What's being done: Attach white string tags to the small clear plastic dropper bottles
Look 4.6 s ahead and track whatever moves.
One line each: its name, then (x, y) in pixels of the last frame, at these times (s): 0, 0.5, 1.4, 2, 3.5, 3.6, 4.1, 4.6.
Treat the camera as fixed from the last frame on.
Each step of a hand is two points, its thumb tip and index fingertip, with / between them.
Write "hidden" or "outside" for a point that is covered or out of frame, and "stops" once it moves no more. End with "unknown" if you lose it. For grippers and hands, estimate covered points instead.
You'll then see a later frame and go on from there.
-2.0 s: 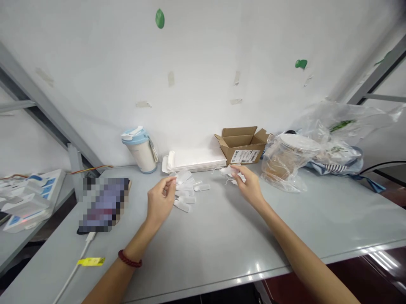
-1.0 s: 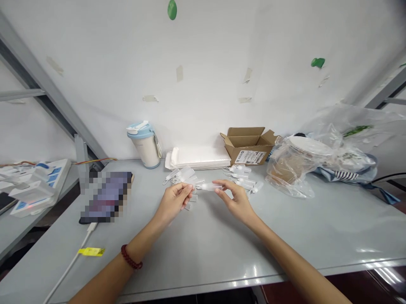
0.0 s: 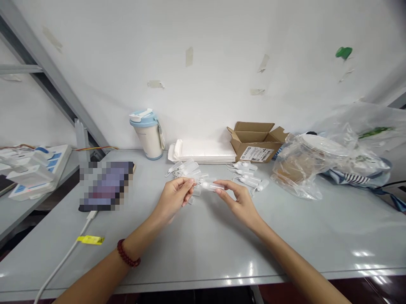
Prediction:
small clear dropper bottle with white string: (210, 186) (211, 186) (211, 189) (210, 190) (189, 169) hidden hidden hidden
small clear dropper bottle with white string: hidden hidden hidden hidden (261, 183) (262, 183) (258, 192) (221, 190)
left hand: (196, 179)/(195, 187) (197, 179)/(195, 189) (199, 182)/(194, 194) (201, 184)/(197, 196) (182, 171)/(180, 173) (181, 170)/(179, 170) (184, 174)/(183, 169) (209, 187)/(208, 183)
right hand: (217, 188)/(212, 184) (217, 188)/(212, 185) (216, 191)/(210, 188) (216, 192)/(209, 189) (271, 181)/(257, 178) (273, 185)/(258, 181) (260, 197)/(260, 193) (221, 197)/(220, 194)

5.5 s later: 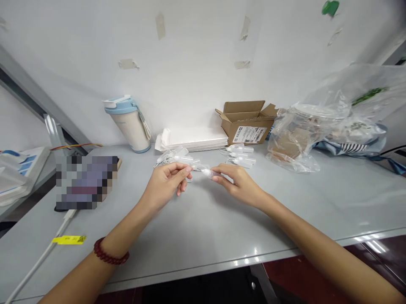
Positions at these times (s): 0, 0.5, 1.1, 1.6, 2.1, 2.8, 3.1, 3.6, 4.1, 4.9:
right hand: (213, 176)/(208, 178) (210, 179)/(205, 181) (211, 178)/(205, 180) (210, 178)/(206, 180) (213, 176)/(207, 179) (213, 175)/(207, 181) (212, 176)/(206, 182) (209, 177)/(205, 185) (208, 175)/(200, 180) (208, 177)/(202, 186)

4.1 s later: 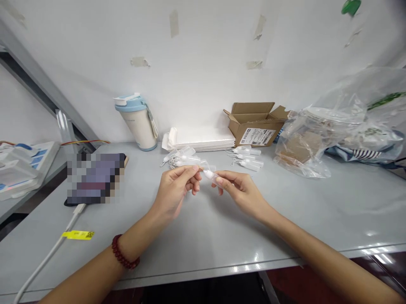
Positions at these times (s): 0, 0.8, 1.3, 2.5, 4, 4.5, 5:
small clear dropper bottle with white string: (211, 176) (212, 178) (213, 179) hidden (146, 168) stops
small clear dropper bottle with white string: hidden hidden hidden (245, 165) (218, 177) stops
left hand: (198, 168)/(203, 171) (201, 171)/(202, 182) (204, 175)/(205, 187) (166, 153)/(169, 149) (203, 170)/(201, 182) (203, 172)/(201, 183) (204, 174)/(200, 185)
right hand: (217, 178)/(208, 182) (216, 180)/(210, 188) (218, 180)/(212, 188) (246, 169)/(243, 166) (218, 181)/(213, 176) (218, 182)/(213, 177) (218, 184)/(213, 179)

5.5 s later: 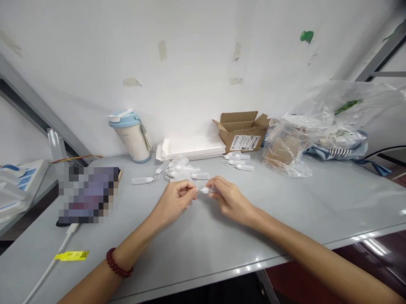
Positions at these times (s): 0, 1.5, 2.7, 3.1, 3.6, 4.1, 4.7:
small clear dropper bottle with white string: (245, 167) (216, 172) (211, 177) (212, 176) (211, 180) (209, 187) (210, 180)
left hand: (200, 188)/(198, 196) (190, 175)/(189, 164) (196, 182)/(199, 188) (196, 181)/(198, 187) (196, 183)/(199, 189) (195, 191)/(198, 199) (197, 185)/(198, 187)
right hand: (214, 192)/(205, 191) (223, 170)/(219, 172) (219, 178)/(214, 175) (220, 177)/(216, 174) (218, 179)/(214, 177) (215, 183)/(210, 185) (217, 178)/(210, 176)

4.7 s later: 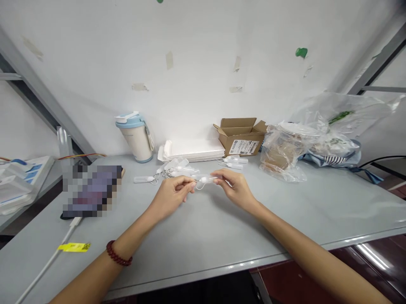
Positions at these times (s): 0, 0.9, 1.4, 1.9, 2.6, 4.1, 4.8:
small clear dropper bottle with white string: (235, 165) (235, 164) (233, 169) (207, 178) (203, 183) (205, 183) (205, 186)
left hand: (196, 184)/(196, 187) (165, 161)/(166, 158) (184, 173)/(186, 168) (193, 176)/(194, 178) (195, 177)/(197, 183) (196, 178)/(199, 181) (201, 182)/(201, 190)
right hand: (215, 178)/(209, 177) (235, 168)/(232, 163) (230, 172)/(232, 171) (208, 181)/(206, 188) (208, 183)/(205, 190) (208, 180)/(204, 187) (208, 184)/(207, 187)

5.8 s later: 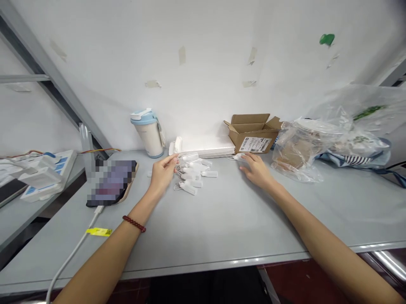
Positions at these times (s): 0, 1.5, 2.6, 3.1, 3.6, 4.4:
small clear dropper bottle with white string: (242, 158) (225, 166) (221, 173) (221, 177) stops
left hand: (179, 158)/(179, 155) (206, 173)/(205, 178) (208, 180)/(209, 183) (208, 185)/(212, 190) (207, 189)/(212, 194) (208, 184)/(210, 191)
right hand: (242, 166)/(239, 157) (232, 167)/(228, 169) (227, 171)/(224, 174) (226, 174)/(223, 179) (224, 178)/(219, 183) (225, 179)/(217, 176)

